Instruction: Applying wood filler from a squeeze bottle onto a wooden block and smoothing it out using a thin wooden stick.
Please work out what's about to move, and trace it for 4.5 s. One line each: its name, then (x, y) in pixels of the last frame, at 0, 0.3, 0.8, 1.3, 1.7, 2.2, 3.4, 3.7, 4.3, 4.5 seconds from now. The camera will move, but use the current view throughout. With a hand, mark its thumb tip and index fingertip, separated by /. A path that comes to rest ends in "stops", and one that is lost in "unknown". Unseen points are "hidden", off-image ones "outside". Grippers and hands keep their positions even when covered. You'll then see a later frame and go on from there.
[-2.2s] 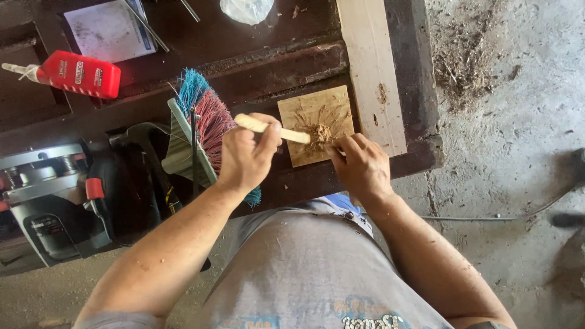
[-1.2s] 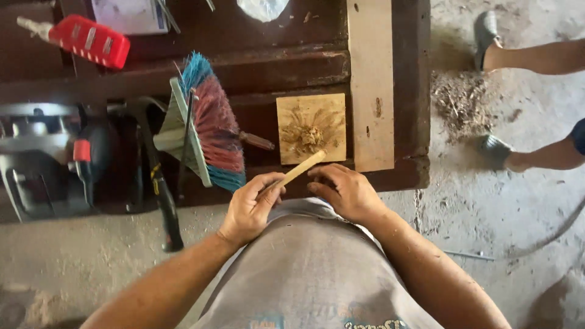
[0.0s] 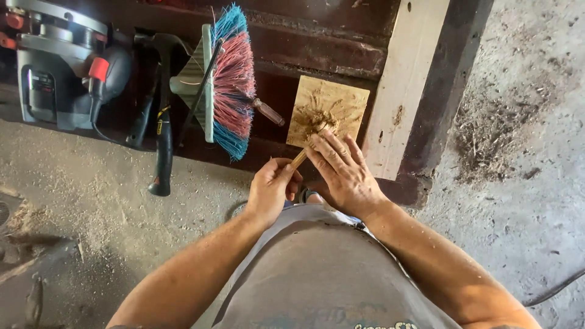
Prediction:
left hand: (290, 167)/(297, 167) (287, 169)/(295, 167) (289, 172)/(296, 170) (286, 176)/(293, 174) (288, 171)/(297, 172) (293, 177)/(303, 176) (299, 173)/(317, 191) (297, 172)/(318, 184) (289, 178)/(302, 177) (289, 178)/(301, 178)
right hand: (303, 190)/(304, 148) (305, 190)/(306, 149) (304, 189)/(304, 150) (308, 192)/(304, 160) (319, 173)/(318, 151) (329, 173)/(321, 144) (338, 159)/(322, 128) (340, 150)/(330, 119) (339, 133)/(331, 132) (345, 126)/(335, 114)

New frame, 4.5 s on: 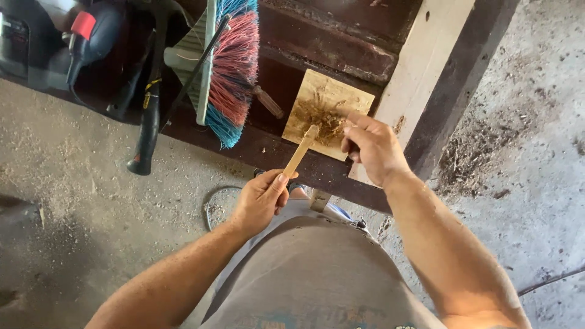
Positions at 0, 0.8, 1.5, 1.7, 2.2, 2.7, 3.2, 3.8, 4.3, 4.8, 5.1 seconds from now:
thin wooden stick: (298, 155) (297, 153) (299, 154) (299, 155) (303, 160) (286, 127) stops
red squeeze bottle: hidden hidden hidden hidden hidden outside outside outside outside (243, 161) (243, 168)
small bottle cap: hidden hidden hidden hidden hidden hidden hidden hidden hidden (300, 183) (292, 193)
left hand: (281, 175)/(294, 177) (282, 171)/(293, 174) (281, 172)/(292, 175) (281, 175)/(293, 178) (285, 180)/(295, 184) (276, 147)/(276, 123) (145, 43)/(149, 75) outside (234, 6)/outside (232, 172)/(262, 151) (231, 180)/(266, 163)
right hand: (349, 131)/(339, 116) (350, 141)/(355, 114) (344, 150)/(356, 132) (339, 164)/(358, 140) (328, 179)/(350, 155) (339, 188)/(345, 171) (312, 174)/(321, 180) (342, 208)/(356, 195) (357, 184)/(373, 166) (292, 188)/(297, 192) (295, 195)/(296, 209)

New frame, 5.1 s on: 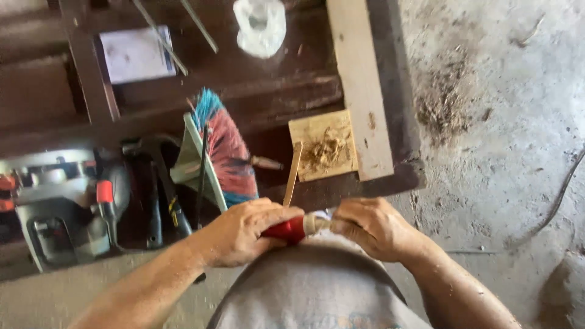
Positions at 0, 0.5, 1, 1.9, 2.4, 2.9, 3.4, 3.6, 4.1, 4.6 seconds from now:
red squeeze bottle: (285, 228) (267, 232) (301, 200) (345, 153) (349, 150) (350, 149) (354, 144) (364, 139) (360, 152) (349, 148)
left hand: (283, 243)/(300, 214) (275, 233)/(280, 206) (307, 195)/(315, 164) (344, 172)/(345, 152) (357, 169)/(350, 156) (357, 163)/(349, 158) (353, 154)/(348, 150) (362, 151)/(356, 149) (357, 160)/(352, 160) (353, 163)/(345, 154)
right hand: (336, 224)/(343, 234) (377, 191)/(367, 183) (337, 212)/(319, 188) (349, 172)/(349, 150) (346, 166)/(354, 156) (346, 163)/(356, 158) (350, 157)/(356, 148) (361, 151)/(366, 144) (360, 161)/(364, 154) (345, 165)/(352, 157)

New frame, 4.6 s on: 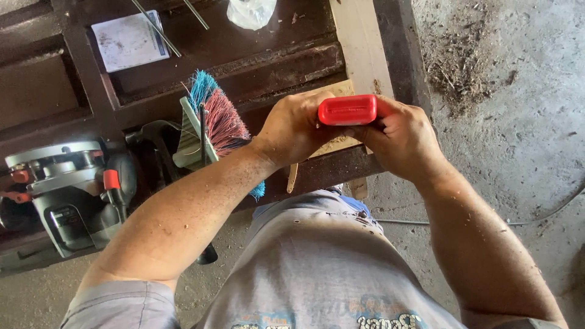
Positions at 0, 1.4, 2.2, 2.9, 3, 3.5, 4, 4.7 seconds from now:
red squeeze bottle: (347, 111) (340, 113) (277, 79) (300, 60) (319, 49) (367, 33) (387, 29) (386, 28)
left hand: (352, 126)/(343, 116) (345, 122)/(340, 122) (302, 86)/(295, 86) (317, 57)/(306, 66) (337, 48)/(323, 54) (385, 46)/(374, 49) (403, 45)/(395, 42) (400, 42)/(394, 41)
right hand: (343, 128)/(351, 119) (342, 128)/(346, 117) (389, 127)/(386, 115) (391, 177)/(388, 168) (389, 180)/(386, 171) (389, 184)/(386, 174) (391, 180)/(386, 174) (391, 178)/(386, 174)

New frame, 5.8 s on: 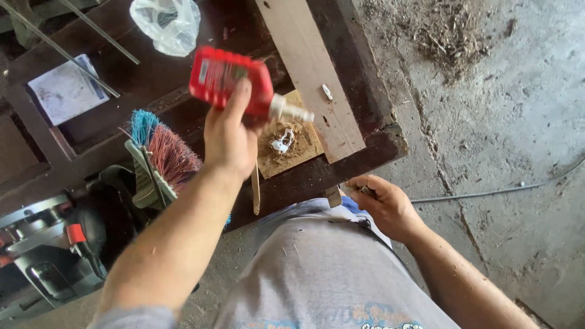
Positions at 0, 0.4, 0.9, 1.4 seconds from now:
red squeeze bottle: (235, 84) (206, 186) (177, 212) (176, 214)
small bottle cap: (331, 198) (306, 210) (267, 230) (263, 237)
left hand: (245, 76)/(252, 81) (211, 185)/(222, 185) (181, 211)/(193, 205) (181, 220)/(190, 205)
right hand: (354, 194)/(348, 184) (306, 212)/(294, 203) (268, 227)/(260, 224) (261, 245)/(265, 233)

